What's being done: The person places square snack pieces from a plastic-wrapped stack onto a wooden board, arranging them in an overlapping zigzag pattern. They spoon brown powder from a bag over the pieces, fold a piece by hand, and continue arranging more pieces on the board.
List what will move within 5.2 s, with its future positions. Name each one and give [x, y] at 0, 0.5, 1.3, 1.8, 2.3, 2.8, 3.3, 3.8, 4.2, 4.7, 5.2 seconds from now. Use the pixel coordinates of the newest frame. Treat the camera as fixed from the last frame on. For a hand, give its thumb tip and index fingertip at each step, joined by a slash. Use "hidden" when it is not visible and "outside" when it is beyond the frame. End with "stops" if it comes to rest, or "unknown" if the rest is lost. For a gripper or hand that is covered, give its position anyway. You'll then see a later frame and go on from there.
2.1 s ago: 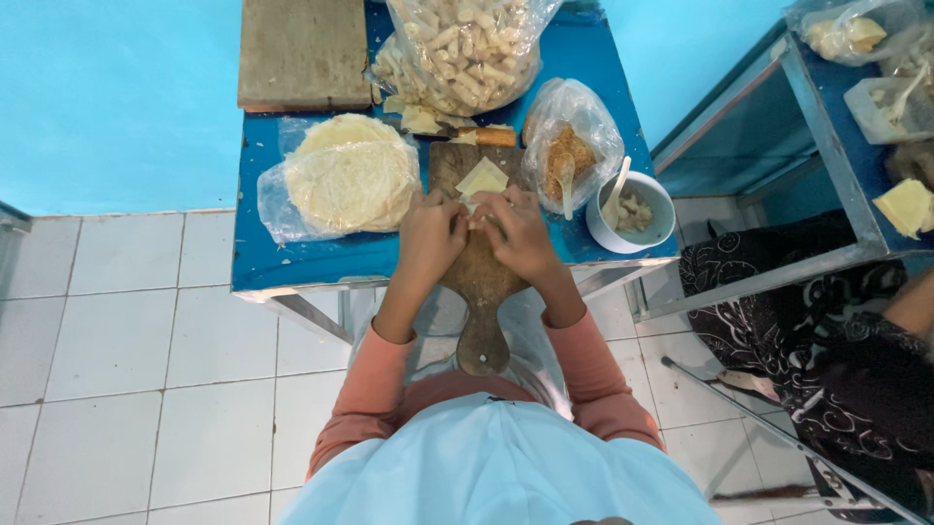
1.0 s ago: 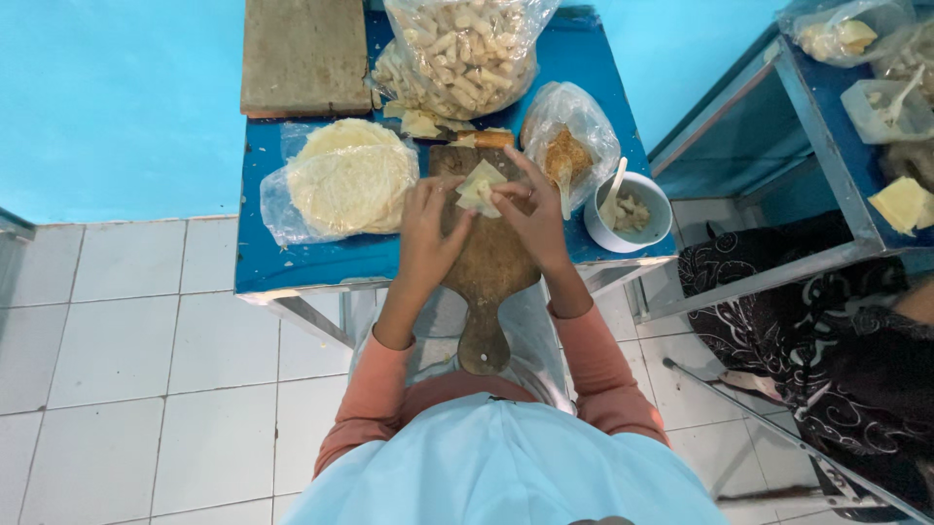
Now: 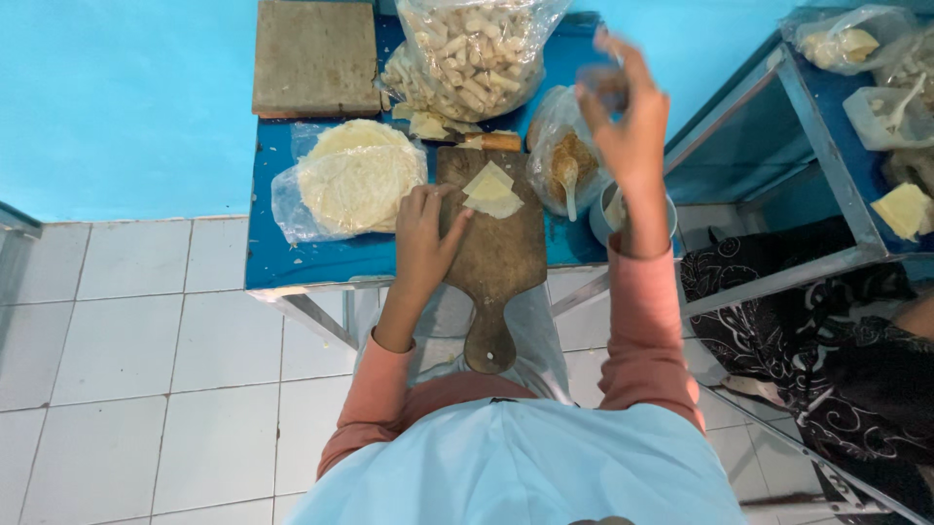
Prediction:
white plastic powder spoon: [569, 184] [572, 171] [588, 170] [514, 198] [513, 201] [592, 171] [577, 180] stops
left hand: [468, 213]/[451, 187] [475, 210]/[463, 196] [471, 196]/[466, 192] [477, 193]/[472, 194] [477, 188]/[472, 193] [481, 202]/[478, 193] [476, 201]/[478, 194] [481, 201]/[486, 195] [482, 202]/[487, 197] [488, 206]/[490, 197] [485, 188]/[487, 186]
right hand: [585, 100]/[600, 53] [587, 191]/[597, 151] [626, 176]/[644, 150] [546, 213]/[550, 201] [553, 234]/[541, 221] [608, 185]/[626, 162] [512, 210]/[523, 177] [501, 203]/[509, 163] [501, 215]/[503, 169] [500, 203]/[506, 158] [502, 194]/[502, 159]

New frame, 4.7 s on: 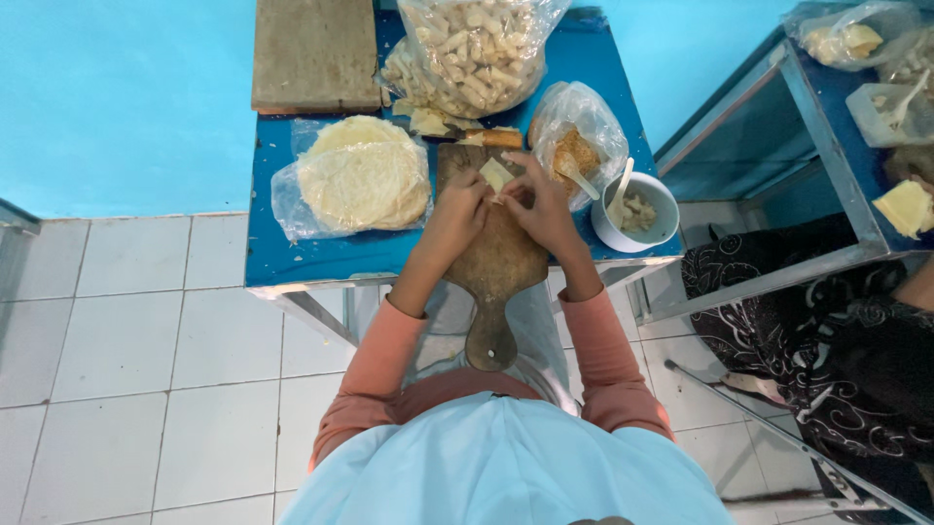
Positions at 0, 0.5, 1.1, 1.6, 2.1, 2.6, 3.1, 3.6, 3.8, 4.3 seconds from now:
pale yellow pastry wrapper piece: [496, 178] [494, 173] [491, 172] [490, 168] [486, 167] [504, 160] [520, 180] hidden hidden hidden
white plastic powder spoon: [578, 176] [578, 176] [578, 176] [578, 176] [578, 176] [578, 176] [578, 176] [578, 176] [576, 171] [576, 155]
left hand: [489, 203]/[490, 194] [486, 184]/[488, 183] [481, 185]/[484, 184] [483, 174]/[484, 168] [477, 164]/[480, 154] [500, 170]/[488, 133] [487, 145]/[474, 121] [487, 146]/[472, 130] [485, 174]/[468, 157] [479, 186]/[469, 171]
right hand: [501, 200]/[507, 155] [502, 190]/[503, 156] [499, 188]/[493, 147] [496, 186]/[488, 145] [492, 180]/[487, 138] [512, 166]/[528, 121] [528, 188]/[519, 138] [601, 52]/[613, 10] [584, 175]/[598, 141] [596, 161]/[597, 130]

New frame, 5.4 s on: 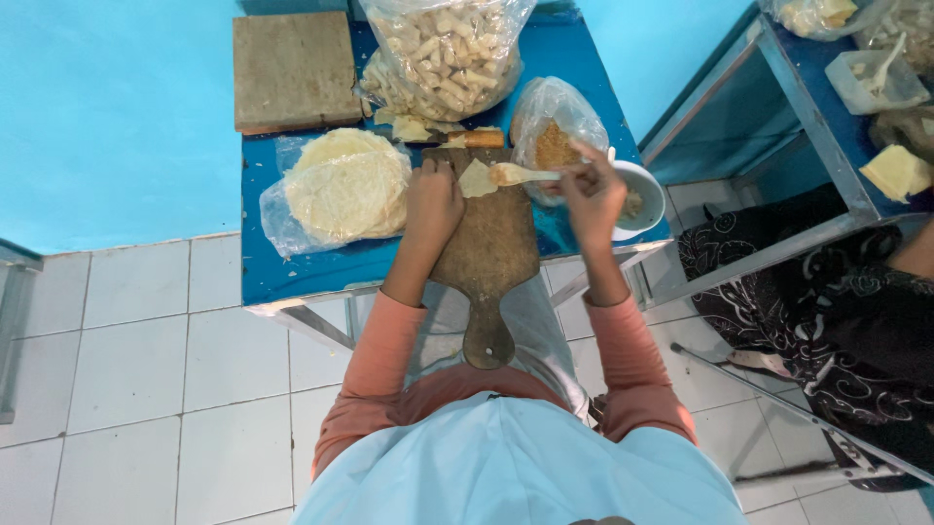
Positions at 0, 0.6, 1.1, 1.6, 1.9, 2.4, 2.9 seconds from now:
white plastic powder spoon: [521, 174] [490, 186] [578, 165] [565, 177] stops
left hand: [454, 180]/[450, 174] [467, 174]/[461, 170] [472, 182]/[474, 171] [475, 186]/[478, 178] [480, 186]/[484, 179] stops
right hand: [565, 171]/[574, 140] [520, 221]/[506, 201] [598, 175]/[611, 149] [502, 186]/[504, 155] [501, 176]/[503, 147] [495, 172]/[502, 135] [500, 181]/[503, 143]

